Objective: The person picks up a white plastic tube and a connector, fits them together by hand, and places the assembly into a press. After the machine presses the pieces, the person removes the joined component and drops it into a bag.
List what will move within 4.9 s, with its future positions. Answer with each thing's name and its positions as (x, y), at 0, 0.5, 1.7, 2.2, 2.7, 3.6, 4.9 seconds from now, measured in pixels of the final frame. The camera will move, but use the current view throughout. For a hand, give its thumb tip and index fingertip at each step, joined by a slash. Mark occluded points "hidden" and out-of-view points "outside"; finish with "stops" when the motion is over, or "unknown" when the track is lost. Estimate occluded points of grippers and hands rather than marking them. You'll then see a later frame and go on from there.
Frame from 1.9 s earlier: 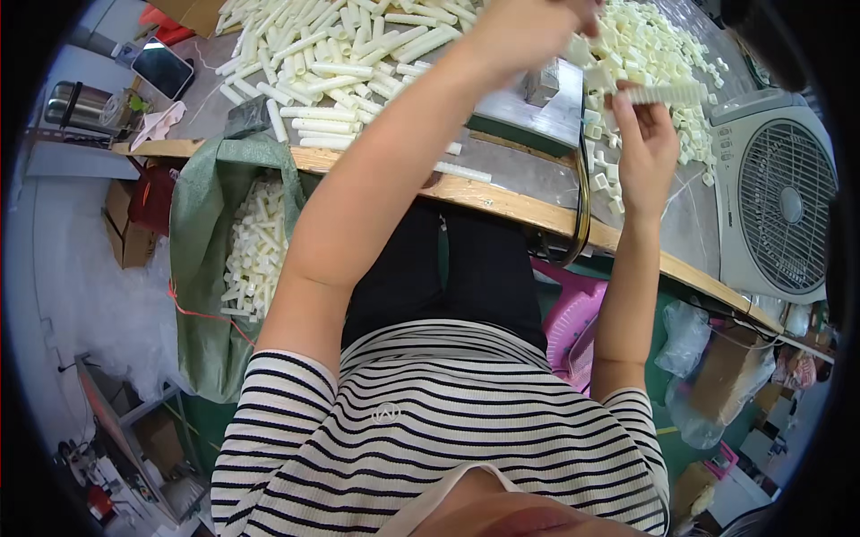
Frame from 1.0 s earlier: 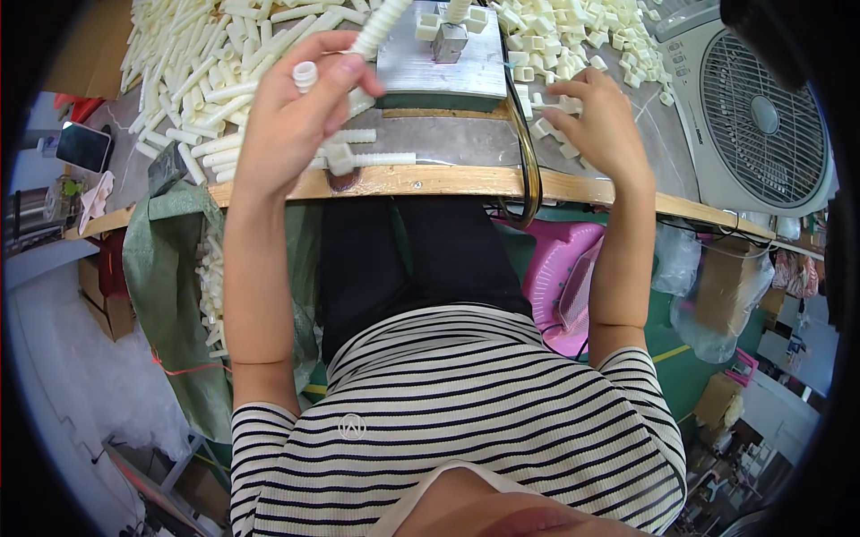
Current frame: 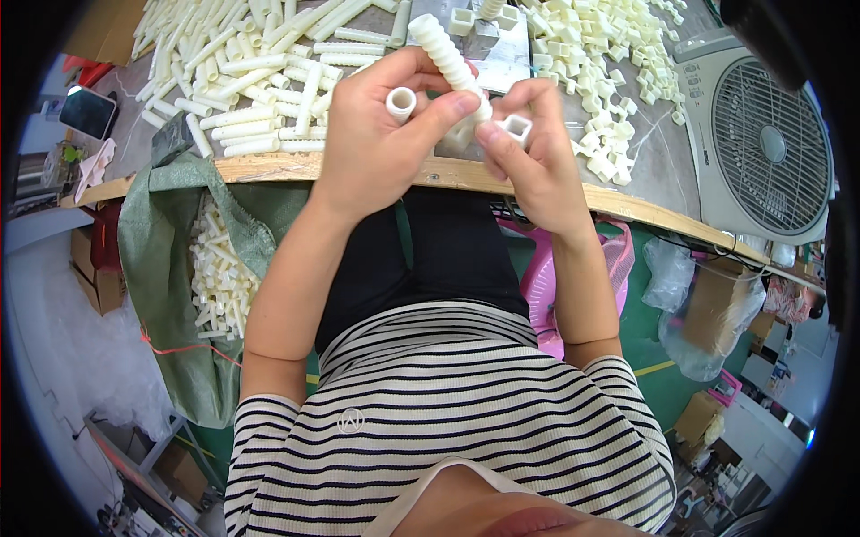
white tube with connector: (406, 105) (430, 7) hidden (349, 95) (366, 101) hidden (402, 51)
white tube with connector: (489, 11) (489, 11) hidden (364, 53) (371, 50) hidden (413, 12)
white ribbed plastic tube: (449, 64) (602, 47) (488, 2) outside outside hidden (431, 34)
white plastic connector: (503, 130) (557, 96) (477, 19) (478, 21) (478, 21) hidden hidden
white ribbed plastic tube: hidden hidden hidden (404, 44) (423, 46) outside (486, 4)
white plastic connector: hidden hidden hidden (585, 92) (502, 91) (483, 9) (493, 19)
left hand: (463, 99)/(465, 74) (512, 54)/(493, 19) outside (406, 43)/(418, 36) (429, 49)/(428, 34) outside (489, 58)/(465, 17)
right hand: (484, 132)/(502, 111) (567, 100)/(560, 63) (471, 20)/outside (579, 99)/(579, 86) (528, 97)/(532, 83) (506, 6)/outside (492, 96)/(526, 77)

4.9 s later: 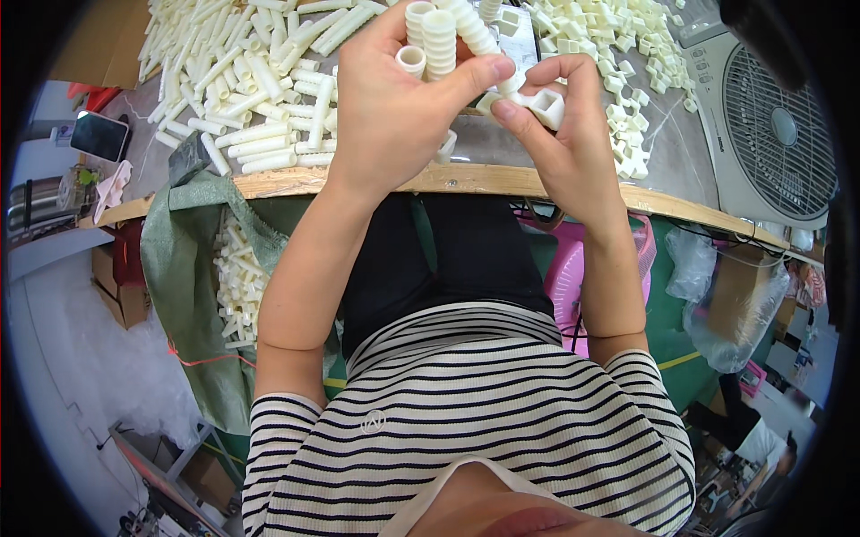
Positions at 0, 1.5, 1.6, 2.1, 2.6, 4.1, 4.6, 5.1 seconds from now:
white ribbed plastic tube: (478, 38) hidden hidden (560, 69) stops
white plastic connector: (529, 103) (481, 24) (481, 24) (481, 24) (481, 24) hidden hidden hidden
white ribbed plastic tube: hidden (348, 19) (364, 12) (393, 24) (471, 91) outside (476, 82) (462, 101)
white plastic connector: hidden (604, 147) (598, 151) (555, 120) (493, 152) (480, 24) (487, 23) (477, 65)
white ribbed plastic tube: hidden hidden hidden hidden hidden hidden (394, 12) (436, 125)
left hand: (500, 63)/(471, 22) (337, 34)/(326, 23) (352, 24)/(338, 15) (391, 27)/(380, 8) (479, 98)/(463, 63) (337, 38)/(331, 28) (406, 32)/(397, 10) (437, 132)/(427, 123)
right hand: (506, 100)/(538, 78) (603, 140)/(601, 119) (598, 157)/(602, 137) (547, 115)/(543, 77) (471, 163)/(490, 82) (499, 24)/(495, 3) (599, 90)/(591, 53) (504, 114)/(481, 92)

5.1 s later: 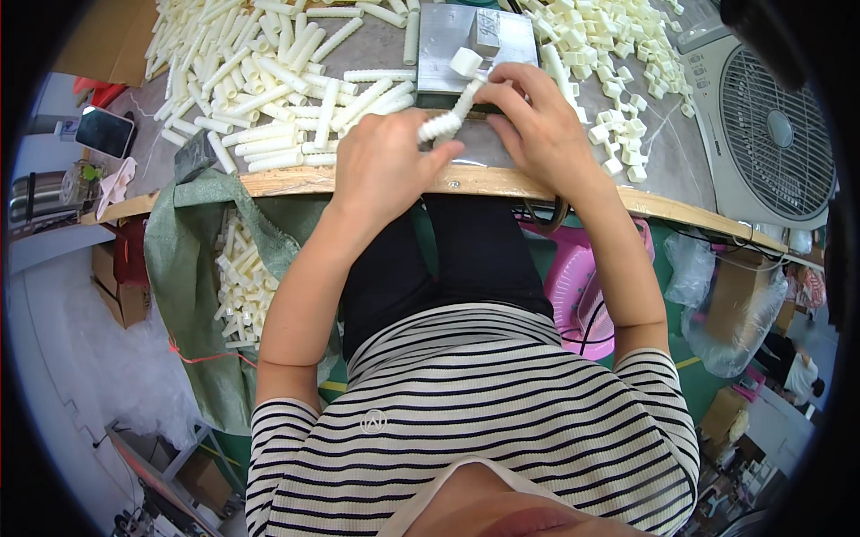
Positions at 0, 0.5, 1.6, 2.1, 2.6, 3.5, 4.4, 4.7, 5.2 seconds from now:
white ribbed plastic tube: (464, 105) outside (497, 7) (497, 7) (447, 24) (359, 69) (456, 102) (459, 127) (517, 28)
white plastic connector: (478, 70) (498, 6) (488, 31) (488, 31) (449, 59) (382, 116) (502, 142) (508, 142) (517, 141)
white ribbed plastic tube: (438, 128) (348, 39) (421, 94) (454, 89) (612, 8) (508, 170) stops
white plastic connector: hidden hidden (616, 77) (523, 122) (550, 23) (487, 32) stops
white ribbed plastic tube: hidden hidden hidden hidden hidden (416, 36) (500, 76) (496, 89) (594, 121)
white plastic connector: hidden hidden hidden hidden hidden (645, 141) (575, 74) (577, 78) (542, 177)
left hand: (439, 134)/(430, 126) (428, 47)/(427, 43) (433, 101)/(436, 79) (458, 92)/(459, 71) outside (417, 56)/(424, 42) (520, 85)/(502, 71) (517, 100)/(489, 78) (565, 96)/(532, 51)
right hand: (504, 118)/(482, 96) (513, 23)/(512, 1) (607, 98)/(615, 87) (523, 117)/(518, 72) (576, 32)/(565, 10) (639, 134)/(649, 135) (589, 66)/(603, 49) (574, 62)/(590, 52) (572, 149)/(550, 117)

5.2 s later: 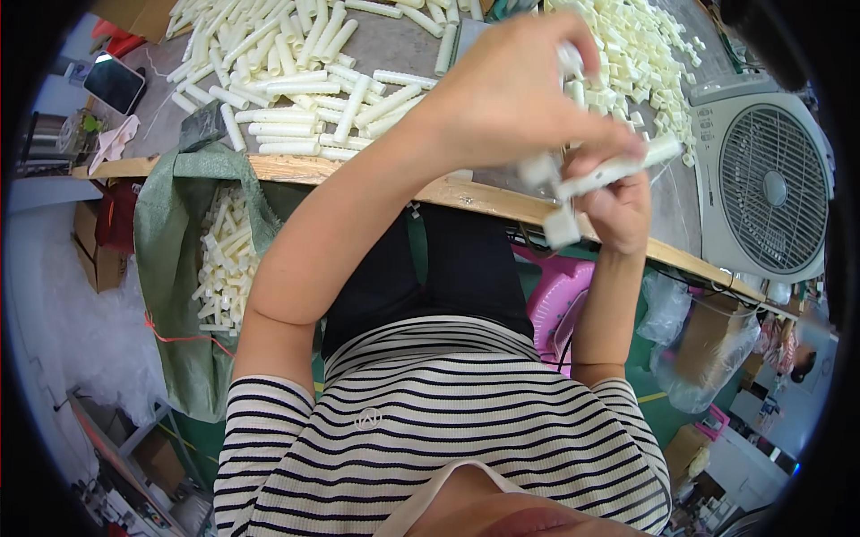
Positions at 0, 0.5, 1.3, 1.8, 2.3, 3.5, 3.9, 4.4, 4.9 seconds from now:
white ribbed plastic tube: (591, 118) (591, 118) (591, 118) (591, 118) (591, 118) (591, 118) (591, 118) (591, 118) (468, 241)
white ribbed plastic tube: (564, 64) (455, 25) (329, 11) (462, 119) (475, 140) hidden hidden (446, 149) (407, 200)
white plastic connector: (540, 169) hidden hidden (477, 172) hidden hidden hidden hidden hidden
white ribbed plastic tube: (526, 195) (526, 195) (526, 195) (526, 195) (526, 195) (526, 195) (528, 206) (512, 109) (449, 177)
white plastic connector: (532, 61) (532, 61) (532, 61) (532, 61) (532, 61) (532, 61) (516, 113) (491, 184) hidden
white ribbed plastic tube: (621, 166) (567, 16) (547, 44) (547, 44) (547, 44) hidden hidden (471, 134) (426, 187)
white plastic connector: (562, 208) (533, 47) (532, 59) (532, 59) (532, 59) hidden hidden hidden hidden
white ribbed plastic tube: hidden hidden (359, 1) (515, 94) (518, 148) (635, 47) (550, 35) (546, 41) (546, 41)
white plastic connector: hidden hidden (644, 162) (606, 145) (607, 132) (579, 51) (523, 52) (531, 57) (531, 57)
left hand: (594, 136)/(571, 88) outside (361, 31)/(344, 20) (523, 105)/(521, 83) (531, 143)/(539, 161) outside (508, 177)/(519, 163) (514, 154)/(520, 146) (452, 211)/(446, 194)
right hand: (589, 185)/(572, 152) (540, 37)/(557, 38) (635, 168)/(635, 159) (577, 134)/(585, 118) (620, 119)/(578, 111) (598, 61)/(592, 41) (536, 51)/(542, 24) (581, 126)/(596, 132) (478, 239)/(491, 218)

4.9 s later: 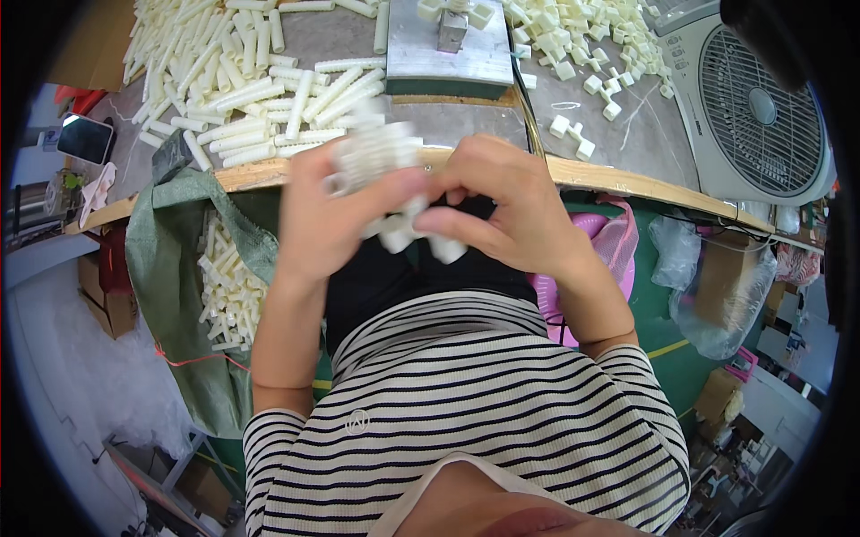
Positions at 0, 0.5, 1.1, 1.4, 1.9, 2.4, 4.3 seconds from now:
white ribbed plastic tube: outside outside outside outside outside hidden (384, 44)
white ribbed plastic tube: hidden (398, 139) (387, 128) (408, 147) (618, 49) outside (393, 1)
white plastic connector: (572, 137) (574, 130) (488, 123) (464, 140) (548, 78) (460, 14) hidden
left hand: (399, 181)/(394, 166) (191, 253)/(175, 239) (352, 138)/(348, 117) (371, 167)/(378, 136) (450, 32)/(449, 7) (340, 43)/(344, 26) (440, 6)/outside
right hand: (438, 205)/(448, 181) (576, 137)/(583, 125) (482, 124)/(497, 108) (448, 147)/(461, 125) (544, 96)/(531, 68) (464, 14)/outside outside

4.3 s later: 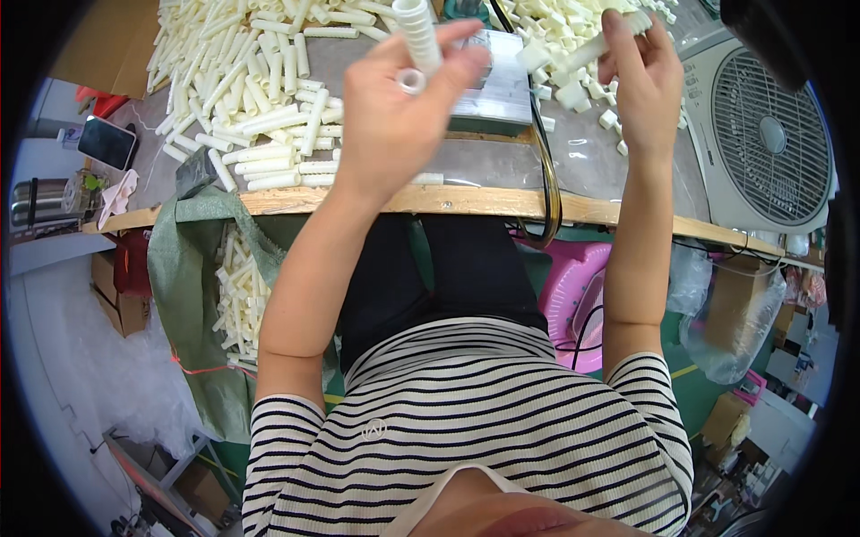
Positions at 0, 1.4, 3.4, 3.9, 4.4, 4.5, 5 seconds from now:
white ribbed plastic tube: (410, 82) (361, 176) hidden hidden hidden hidden hidden
white ribbed plastic tube: (418, 34) (400, 106) hidden hidden hidden hidden hidden
white tube with connector: (591, 51) (490, 32) hidden hidden hidden hidden hidden
white tube with connector: hidden hidden (590, 34) (490, 26) stops
white plastic connector: hidden hidden hidden hidden (577, 97) (577, 93) (556, 81)
left hand: (465, 50)/(467, 27) (383, 114)/(412, 108) outside/(482, 6) (398, 49)/(386, 40) (402, 60)/(375, 56) (402, 60)/(373, 57) (411, 97)/(411, 80)
right hand: (613, 24)/(595, 20) (566, 76)/(565, 55) (574, 60)/(560, 54) (493, 47)/(495, 30) (576, 98)/(589, 92) (569, 99)/(587, 93) (547, 86)/(542, 36)

